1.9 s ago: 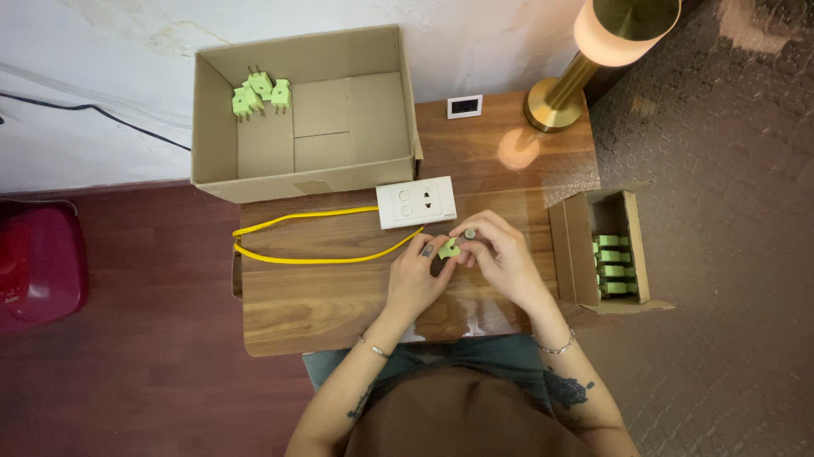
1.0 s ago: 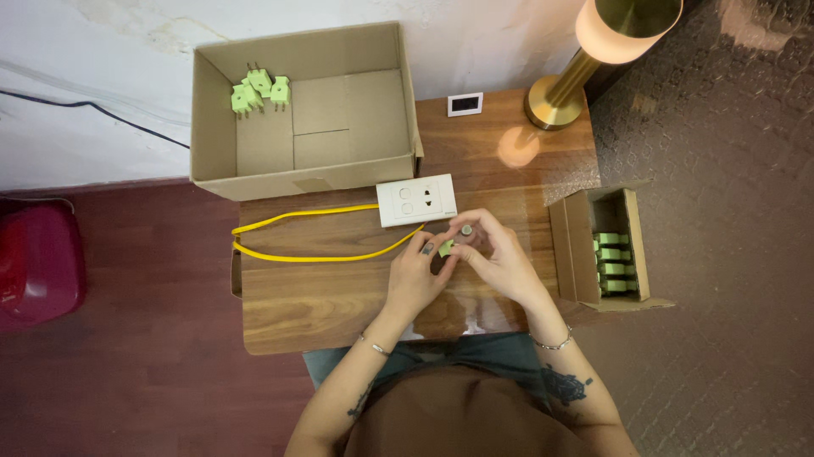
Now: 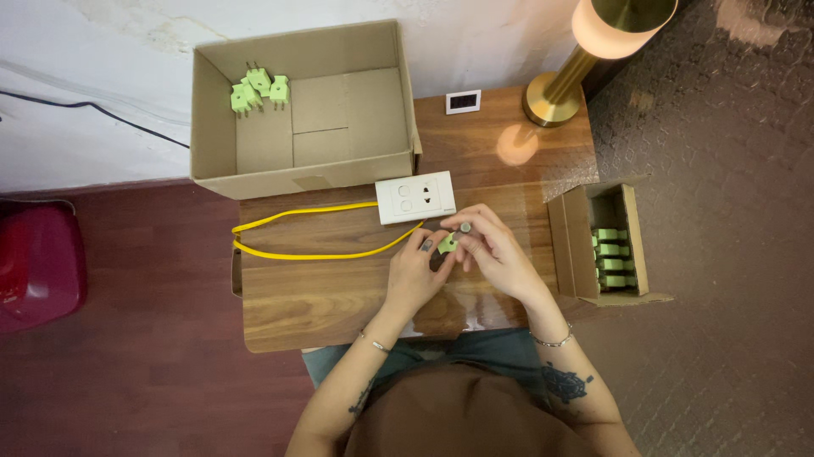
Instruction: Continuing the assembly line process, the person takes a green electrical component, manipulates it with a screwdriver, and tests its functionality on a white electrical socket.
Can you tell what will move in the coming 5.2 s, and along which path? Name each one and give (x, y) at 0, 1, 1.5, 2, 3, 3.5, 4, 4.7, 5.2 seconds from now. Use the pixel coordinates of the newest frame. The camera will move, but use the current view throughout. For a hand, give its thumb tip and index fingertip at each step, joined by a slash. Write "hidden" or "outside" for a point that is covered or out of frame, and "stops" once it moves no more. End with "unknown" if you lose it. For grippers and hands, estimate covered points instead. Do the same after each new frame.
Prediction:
right hand: (461, 235)/(445, 225) (445, 250)/(450, 213) (446, 246)/(451, 233) (443, 245)/(447, 229) (450, 238)/(445, 229) (446, 242)/(447, 226) (453, 242)/(447, 215) (460, 229)/(442, 212) (447, 241)/(449, 230)

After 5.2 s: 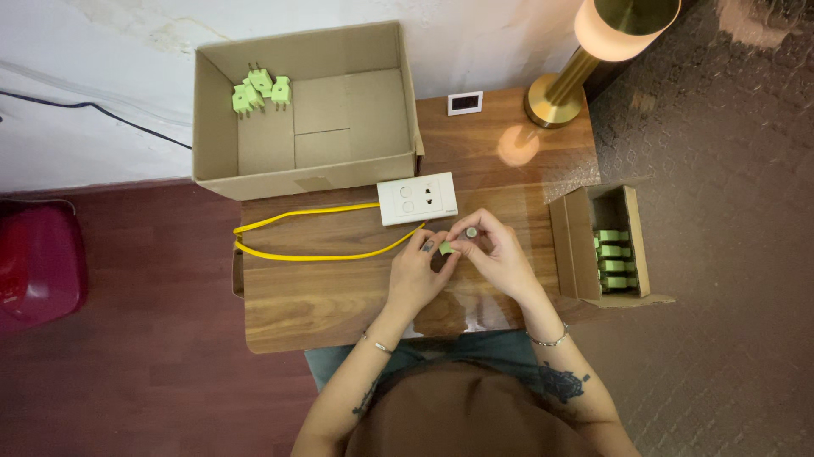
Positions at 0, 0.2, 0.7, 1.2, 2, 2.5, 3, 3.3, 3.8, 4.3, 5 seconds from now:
clear-handled screwdriver: (468, 234) (462, 236) (465, 234) (461, 234) (459, 235) (468, 235) (471, 241) (467, 239) (462, 232) (462, 233) (502, 202)
right hand: (449, 242)/(451, 231) (450, 243)/(446, 235) (448, 247)/(449, 225) (462, 240)/(449, 225) (458, 242)/(453, 221) (458, 240)/(455, 230) (450, 250)/(459, 234) (449, 248)/(454, 234) (461, 237)/(453, 227) (458, 237)/(453, 227) (506, 216)/(510, 212)

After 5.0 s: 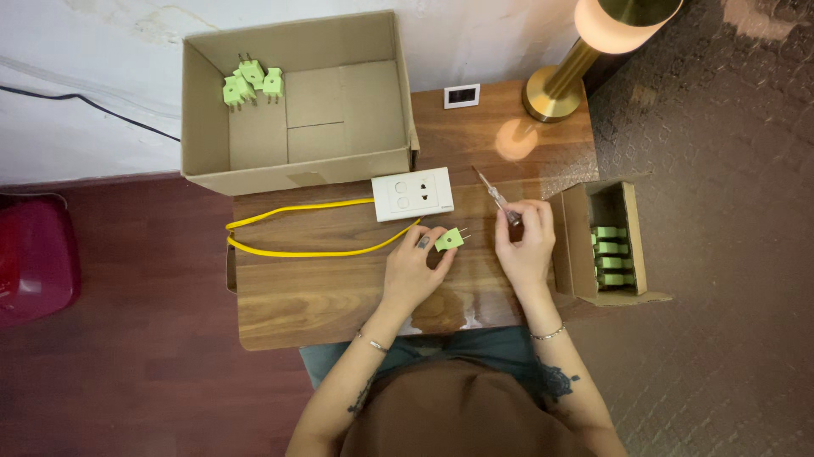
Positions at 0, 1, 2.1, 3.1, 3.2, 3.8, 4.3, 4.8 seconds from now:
green plug cover: hidden hidden (450, 255) (457, 232) (457, 231) (462, 226) stops
left hand: (453, 251)/(445, 233) (451, 262)/(446, 243) (443, 274)/(442, 249) (445, 270)/(444, 249) stops
right hand: (502, 212)/(506, 209) (482, 235)/(474, 225) (458, 268)/(458, 245) (473, 241)/(467, 239) (473, 240)/(467, 238) (475, 239)/(470, 232) (473, 240)/(468, 235) (471, 249)/(469, 249)

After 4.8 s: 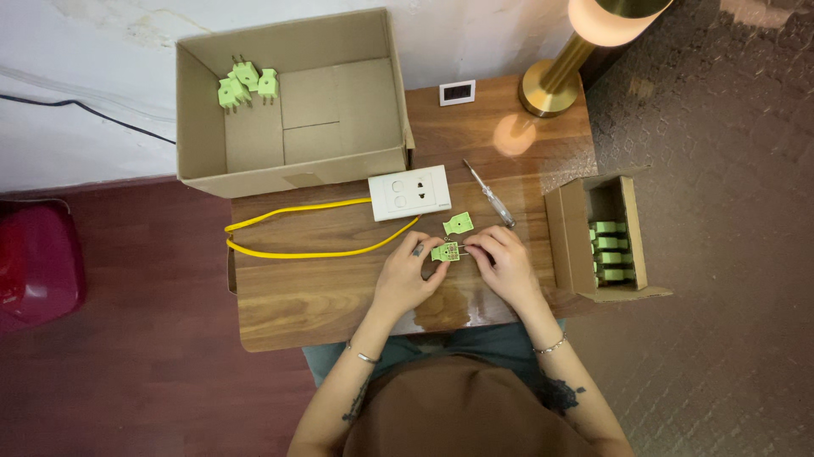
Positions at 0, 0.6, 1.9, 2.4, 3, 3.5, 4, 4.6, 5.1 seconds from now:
metal plug pin: (462, 255) (462, 254) (461, 253) (464, 240) (461, 239) hidden hidden hidden hidden
left hand: (445, 265)/(442, 246) (444, 265)/(442, 245) (444, 266)/(442, 245) (444, 266)/(442, 245) (444, 266)/(443, 245) (413, 240)/(418, 230) (416, 243)/(416, 240) (426, 256)/(430, 256) (422, 257)/(427, 260)
right hand: (468, 246)/(466, 246) (478, 239)/(475, 240) (466, 258)/(464, 254) (471, 246)/(469, 244) (462, 252)/(461, 244) (455, 261)/(456, 245) stops

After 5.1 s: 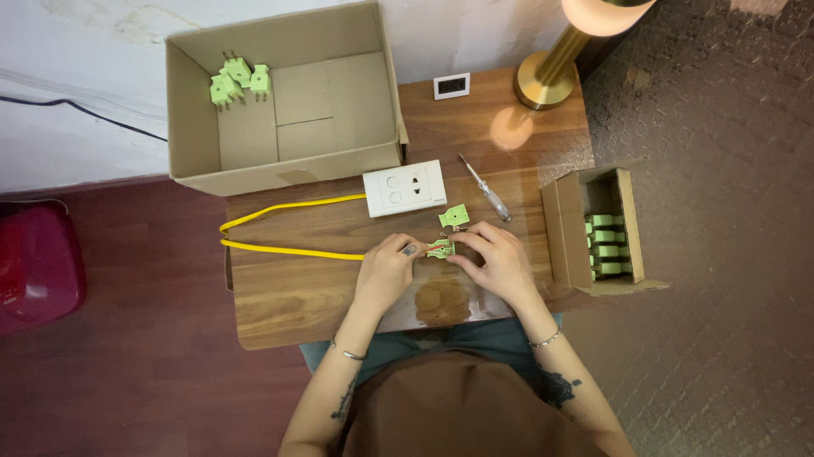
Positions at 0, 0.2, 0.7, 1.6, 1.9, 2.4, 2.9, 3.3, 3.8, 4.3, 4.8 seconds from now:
metal plug pin: hidden hidden hidden (459, 234) (461, 236) (460, 242) (454, 250) stops
right hand: (449, 257)/(451, 239) (449, 257)/(452, 239) (450, 256)/(451, 239) (467, 239)/(466, 238) (468, 237)/(466, 236) (467, 242)/(466, 241) (464, 251)/(458, 253) (463, 254)/(459, 256) (468, 238)/(465, 235) (470, 232)/(468, 230) (460, 242)/(458, 242)

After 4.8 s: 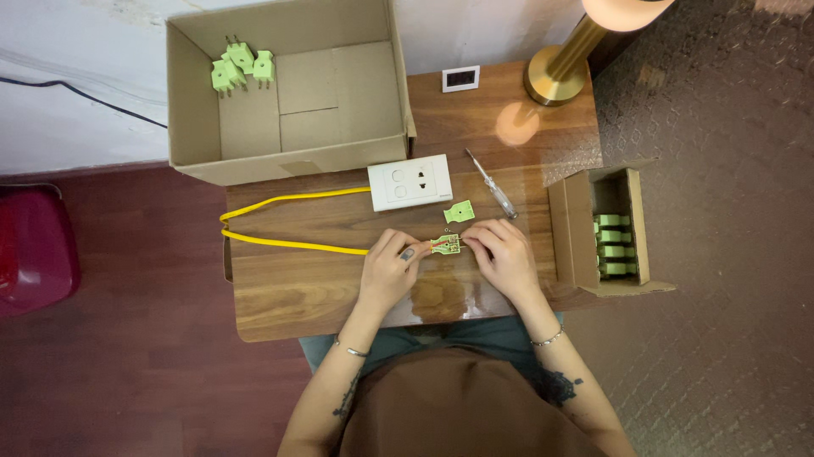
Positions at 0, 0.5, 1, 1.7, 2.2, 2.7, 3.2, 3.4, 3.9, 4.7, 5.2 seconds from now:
green plug cover: (459, 212) (459, 212) (459, 212) (459, 212) (459, 212) (458, 211) (468, 212) (468, 212) (472, 215) (464, 224) (446, 243)
right hand: (466, 238)/(464, 239) (470, 239)/(463, 241) (458, 245)/(458, 242) (456, 245)/(456, 237) (457, 246)/(457, 238) (476, 227)/(471, 218) (472, 224)/(475, 213) (474, 222)/(478, 213) (483, 218)/(480, 206) (465, 233)/(468, 213) (449, 254)/(449, 234)

